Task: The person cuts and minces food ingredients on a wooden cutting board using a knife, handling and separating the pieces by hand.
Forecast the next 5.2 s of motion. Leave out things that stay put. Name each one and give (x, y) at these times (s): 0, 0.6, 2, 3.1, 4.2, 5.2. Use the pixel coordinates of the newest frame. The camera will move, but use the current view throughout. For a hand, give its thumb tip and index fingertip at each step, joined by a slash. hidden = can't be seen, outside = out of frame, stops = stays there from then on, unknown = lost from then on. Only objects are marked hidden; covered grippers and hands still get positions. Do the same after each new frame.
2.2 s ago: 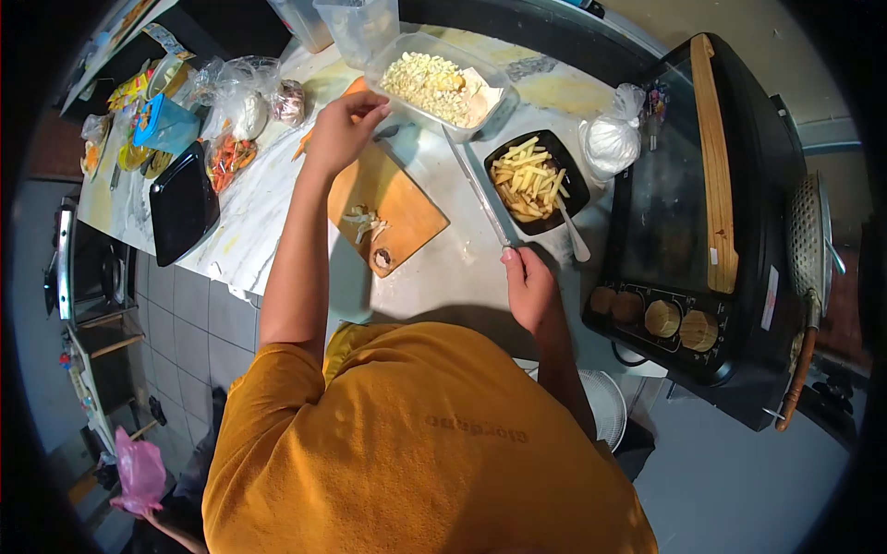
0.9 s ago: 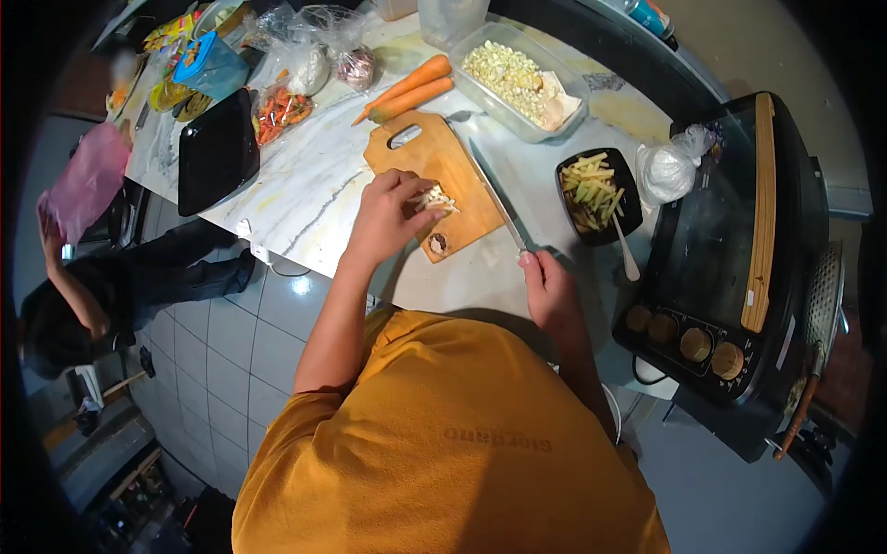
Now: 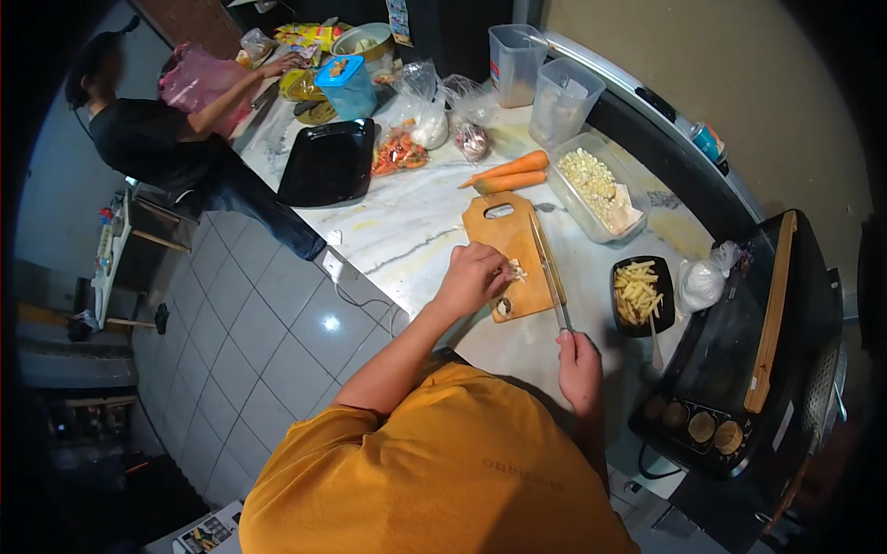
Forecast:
left hand: (507, 279)/(503, 273) (508, 273)/(509, 269) (516, 263)/(518, 255) (515, 278)/(517, 259) (517, 275)/(517, 268) (517, 279)/(516, 268)
right hand: (566, 334)/(562, 340) (577, 332)/(573, 341) (581, 331)/(576, 339) (569, 334)/(567, 341) (548, 331)/(552, 340) (550, 335)/(556, 345)

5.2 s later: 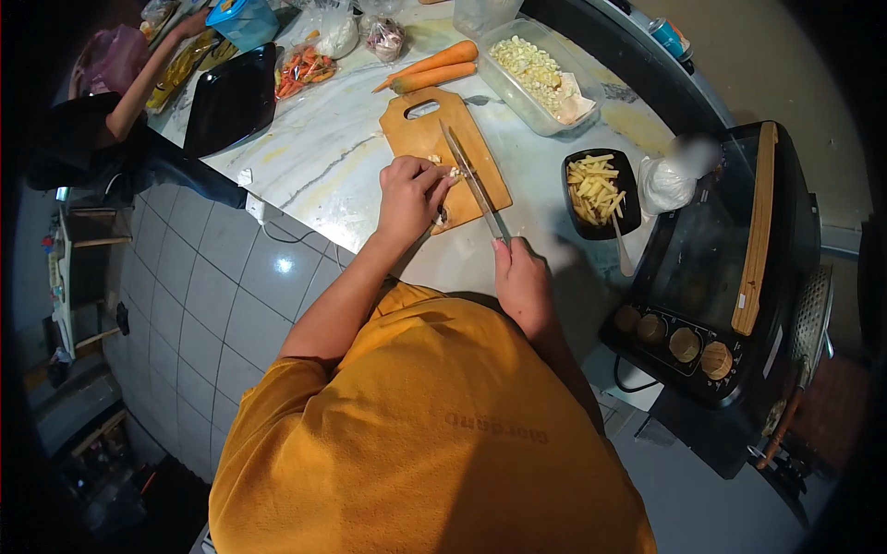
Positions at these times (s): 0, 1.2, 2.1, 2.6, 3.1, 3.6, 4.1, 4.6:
right hand: (496, 243)/(506, 254) (487, 235)/(502, 245) (486, 244)/(498, 253) (480, 241)/(495, 251) (481, 234)/(497, 244) (488, 242)/(500, 253) (481, 242)/(495, 254) (477, 237)/(492, 249)

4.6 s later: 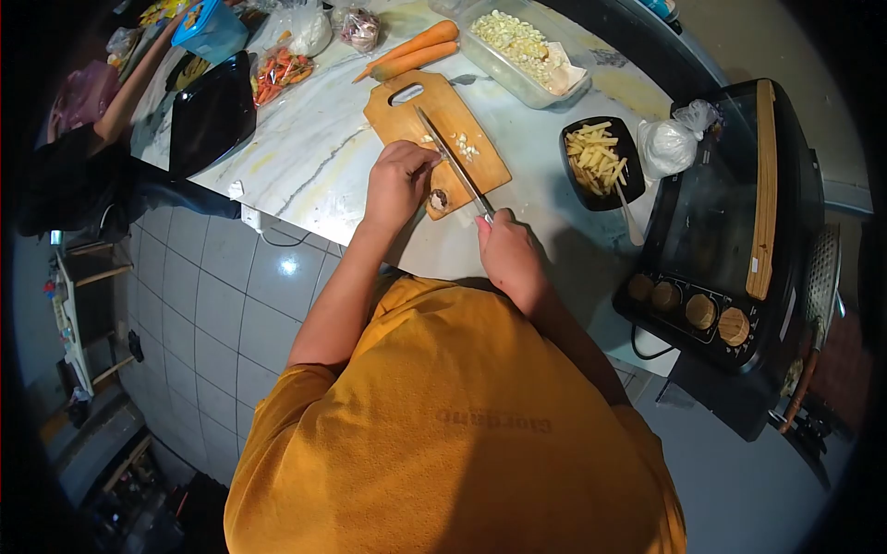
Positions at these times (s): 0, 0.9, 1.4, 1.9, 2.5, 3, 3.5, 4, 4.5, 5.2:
left hand: (429, 165)/(435, 157) (432, 164)/(436, 157) (433, 164)/(433, 157) (432, 162)/(428, 150) (423, 164)/(427, 152) (435, 162)/(432, 154) (434, 160)/(431, 154) (434, 161)/(431, 155) (434, 161)/(430, 154) (428, 138)/(422, 134)
right hand: (481, 220)/(497, 230) (491, 222)/(507, 230) (481, 224)/(496, 232) (480, 224)/(496, 232) (483, 224)/(498, 235) (483, 224)/(498, 235) (479, 223)/(495, 234) (483, 221)/(501, 229) (489, 222)/(505, 229) (498, 226)/(513, 236)

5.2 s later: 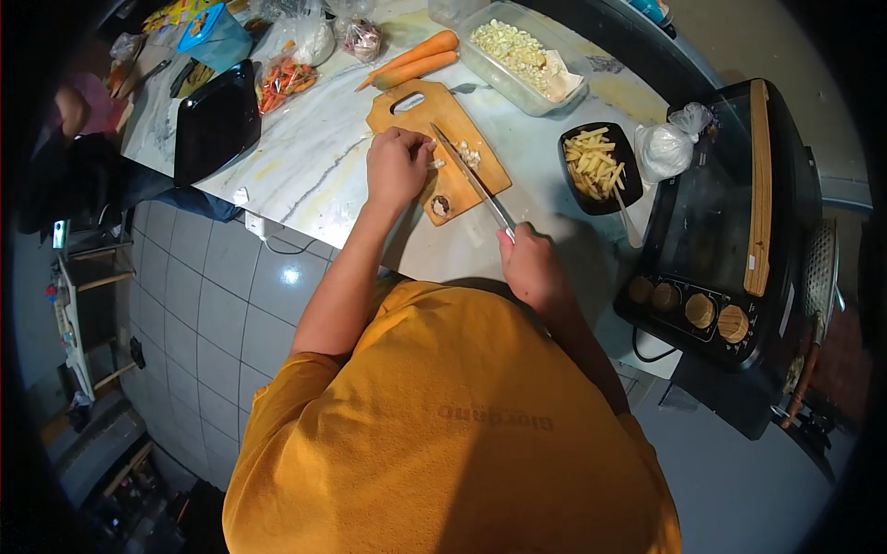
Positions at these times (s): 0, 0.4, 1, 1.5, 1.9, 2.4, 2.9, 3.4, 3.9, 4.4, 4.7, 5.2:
long kitchen knife: (478, 186) (477, 180) (468, 174) (474, 180) (471, 174) (482, 183) (463, 190) (454, 180) (470, 185) (463, 192) stops
left hand: (430, 146)/(424, 142) (430, 149)/(427, 144) (429, 148)/(426, 144) (430, 150)/(427, 145) (429, 155)/(425, 151) (420, 167)/(421, 159) (429, 173)/(427, 165) (431, 173)/(429, 165) (433, 175)/(431, 162) (429, 173)/(426, 165) stops
right hand: (499, 232)/(515, 242) (497, 227)/(514, 235) (494, 223)/(511, 231) (498, 229)/(514, 237) (501, 221)/(516, 229) (506, 231)/(520, 242) (486, 238)/(501, 248) (479, 229)/(497, 237) (491, 237)/(508, 246) (487, 239)/(503, 248) stops

